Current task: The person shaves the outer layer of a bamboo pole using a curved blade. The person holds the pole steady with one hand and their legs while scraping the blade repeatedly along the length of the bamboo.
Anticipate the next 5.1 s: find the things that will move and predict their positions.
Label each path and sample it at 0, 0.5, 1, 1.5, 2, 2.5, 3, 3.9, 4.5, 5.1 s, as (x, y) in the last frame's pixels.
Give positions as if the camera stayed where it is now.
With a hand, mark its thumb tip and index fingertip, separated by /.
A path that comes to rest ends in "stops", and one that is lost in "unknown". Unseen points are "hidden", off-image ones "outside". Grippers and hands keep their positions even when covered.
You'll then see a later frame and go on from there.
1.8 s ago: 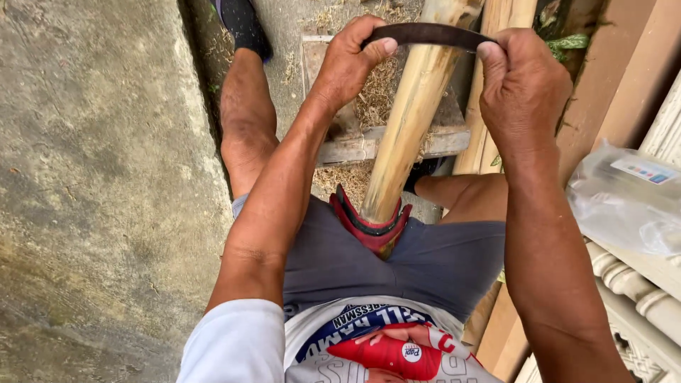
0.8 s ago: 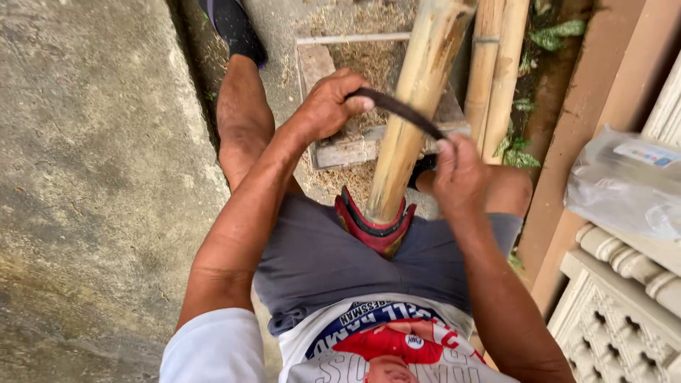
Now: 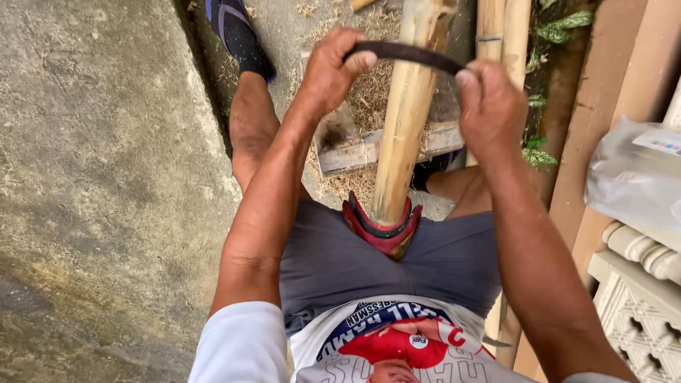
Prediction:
curved dark blade: (406, 52) (389, 108) (327, 34) (390, 72) outside outside outside outside outside outside
thick shaved bamboo pole: (410, 104) (410, 104) (410, 104) (410, 104) (410, 104) (410, 104) (415, 62) (418, 69) (417, 76) (418, 66)
left hand: (378, 61)/(375, 61) (366, 106)/(365, 103) (325, 77)/(327, 76) (361, 112)/(359, 112) (372, 24)/(357, 29) outside outside (403, 0)/outside outside outside
right hand: (464, 81)/(466, 82) (433, 133)/(440, 129) (410, 66)/(435, 24) (430, 86)/(448, 56) outside (435, 21)/outside (369, 105)/(408, 86) (370, 107)/(410, 90) (370, 110)/(414, 84) (367, 106)/(413, 80)

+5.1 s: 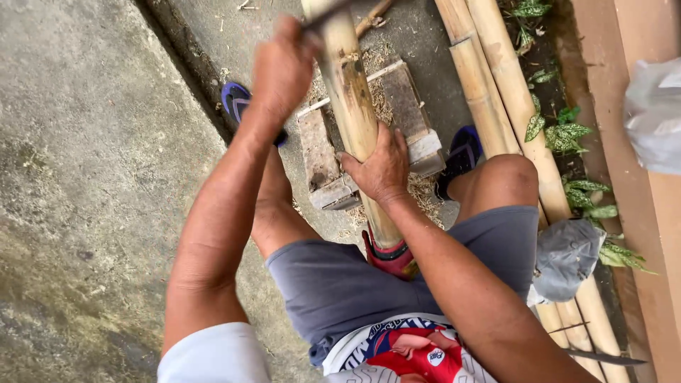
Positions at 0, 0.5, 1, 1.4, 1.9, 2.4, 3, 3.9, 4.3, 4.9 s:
curved dark blade: (328, 13) (362, 37) (367, 54) (317, 38) (323, 36) (370, 45) (324, 36) (304, 43) (296, 47) (383, 68)
thick shaved bamboo pole: (355, 115) (359, 120) (360, 125) (359, 126) (369, 129) stops
left hand: (307, 37)/(306, 39) (331, 64)/(320, 58) (333, 77)/(328, 86) (306, 54)/(303, 66) (321, 47)/(310, 50) (345, 65)/(330, 56) (324, 32)/(317, 39) (313, 39)/(313, 46) (299, 53)/(298, 63) (350, 94)/(347, 100)
right hand: (341, 155)/(377, 120) (347, 157)/(379, 120) (347, 161)/(381, 124) (349, 161)/(382, 124) (352, 162)/(387, 126) (353, 161)/(381, 128) (355, 161)/(383, 128) (353, 162)/(389, 127) stops

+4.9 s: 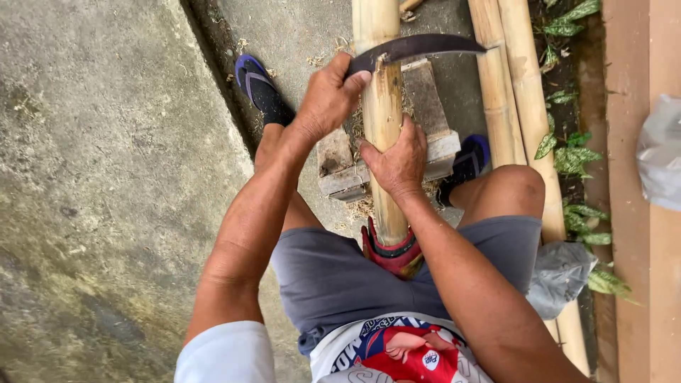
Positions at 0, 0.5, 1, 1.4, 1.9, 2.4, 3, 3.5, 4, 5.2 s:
curved dark blade: (406, 47) (328, 20) (314, 20) (403, 66) (398, 52) (362, 22) (369, 55) (399, 29) (394, 32) (385, 71)
thick shaved bamboo pole: (383, 112) (384, 117) (384, 119) (382, 117) (380, 115) (380, 116) (380, 113) (383, 118) (379, 118) (392, 124)
left hand: (370, 70)/(365, 76) (330, 32)/(327, 44) (320, 28)/(318, 33) (366, 85)/(355, 84) (361, 67)/(349, 61) (336, 46)/(331, 53) (354, 66)/(345, 65) (368, 53)/(361, 50) (359, 49)/(349, 47) (355, 96)/(340, 99)
right hand: (363, 145)/(402, 113) (362, 147)/(402, 114) (362, 147)/(403, 117) (362, 146)/(399, 115) (361, 145)/(401, 116) (358, 143)/(398, 113) (359, 142)/(397, 111) (362, 146)/(401, 114) (359, 145)/(401, 113) (435, 48)/(433, 45)

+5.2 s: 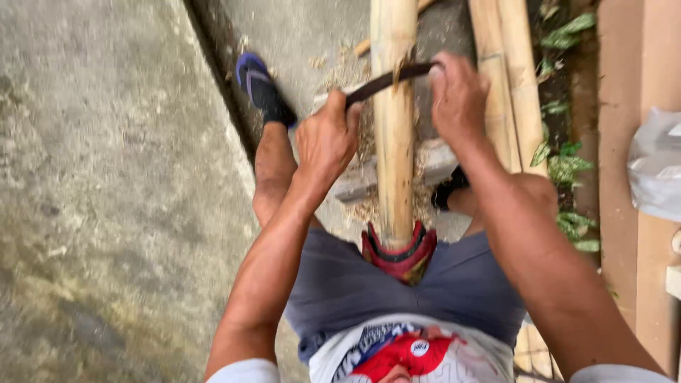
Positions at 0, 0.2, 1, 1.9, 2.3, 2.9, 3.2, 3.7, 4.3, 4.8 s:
curved dark blade: (388, 79) (380, 44) (381, 56) (375, 65) (378, 98) (381, 92) (383, 46) (390, 62) (387, 83) (387, 93)
left hand: (359, 103)/(343, 105) (351, 74)/(337, 85) (349, 83)/(333, 90) (346, 96)/(339, 102) (352, 114)/(341, 122) (349, 110)/(341, 118) (350, 76)/(344, 85) (359, 77)/(342, 80) (354, 96)/(342, 97) (355, 120)/(343, 118)
right hand: (436, 58)/(434, 55) (436, 30)/(433, 25) (439, 41)/(439, 38) (440, 55)/(446, 56) (443, 84)/(445, 89) (441, 83)/(442, 81) (444, 37)/(448, 36) (438, 44)/(437, 38) (438, 57)/(440, 47) (442, 87)/(440, 80)

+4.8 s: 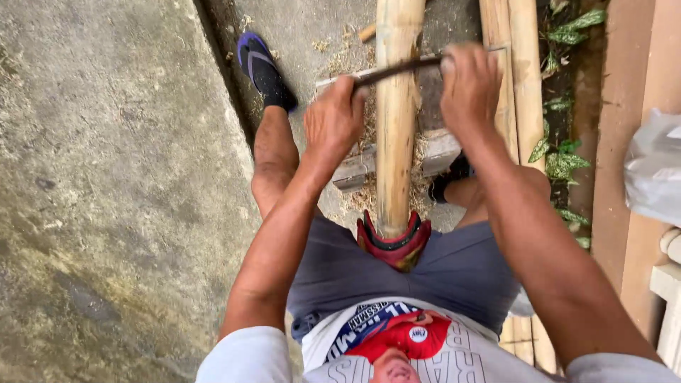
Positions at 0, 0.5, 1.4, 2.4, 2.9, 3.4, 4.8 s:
curved dark blade: (396, 69) (394, 73) (391, 62) (394, 15) (391, 41) (387, 112) (392, 81)
left hand: (363, 93)/(351, 90) (368, 84)/(348, 87) (364, 82)/(351, 85) (366, 41)/(349, 47) (365, 57)/(352, 69) (365, 116)/(356, 122) (368, 92)/(353, 94)
right hand: (449, 67)/(448, 60) (438, 66)/(439, 59) (439, 58)/(434, 53) (449, 20)/(446, 20) (443, 32)/(447, 33) (432, 109)/(436, 109) (441, 86)/(440, 82)

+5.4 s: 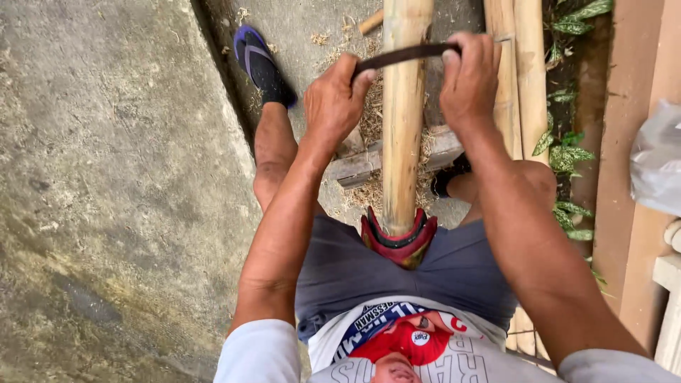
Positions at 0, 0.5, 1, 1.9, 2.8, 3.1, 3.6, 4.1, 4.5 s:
curved dark blade: (401, 54) (399, 55) (400, 14) (298, 85) (331, 160) (336, 160) (334, 140) (335, 126) (335, 116)
thick shaved bamboo pole: (402, 115) (402, 115) (402, 115) (398, 109) (416, 149) (425, 166) (419, 170) (408, 105) (411, 101)
left hand: (373, 72)/(353, 79) (370, 71)/(353, 81) (367, 34)/(354, 51) (302, 130)/(306, 136) (330, 201)/(331, 207) (339, 206)/(341, 209) (335, 186)/(336, 187) (337, 169)/(338, 173) (340, 162)/(341, 162)
right hand: (451, 56)/(450, 56) (446, 62)/(448, 59) (451, 24)/(455, 18) (409, 105)/(465, 57) (381, 192)/(420, 156) (389, 207)/(390, 185) (390, 216)/(390, 191) (391, 202)/(380, 184) (384, 207)/(392, 178)

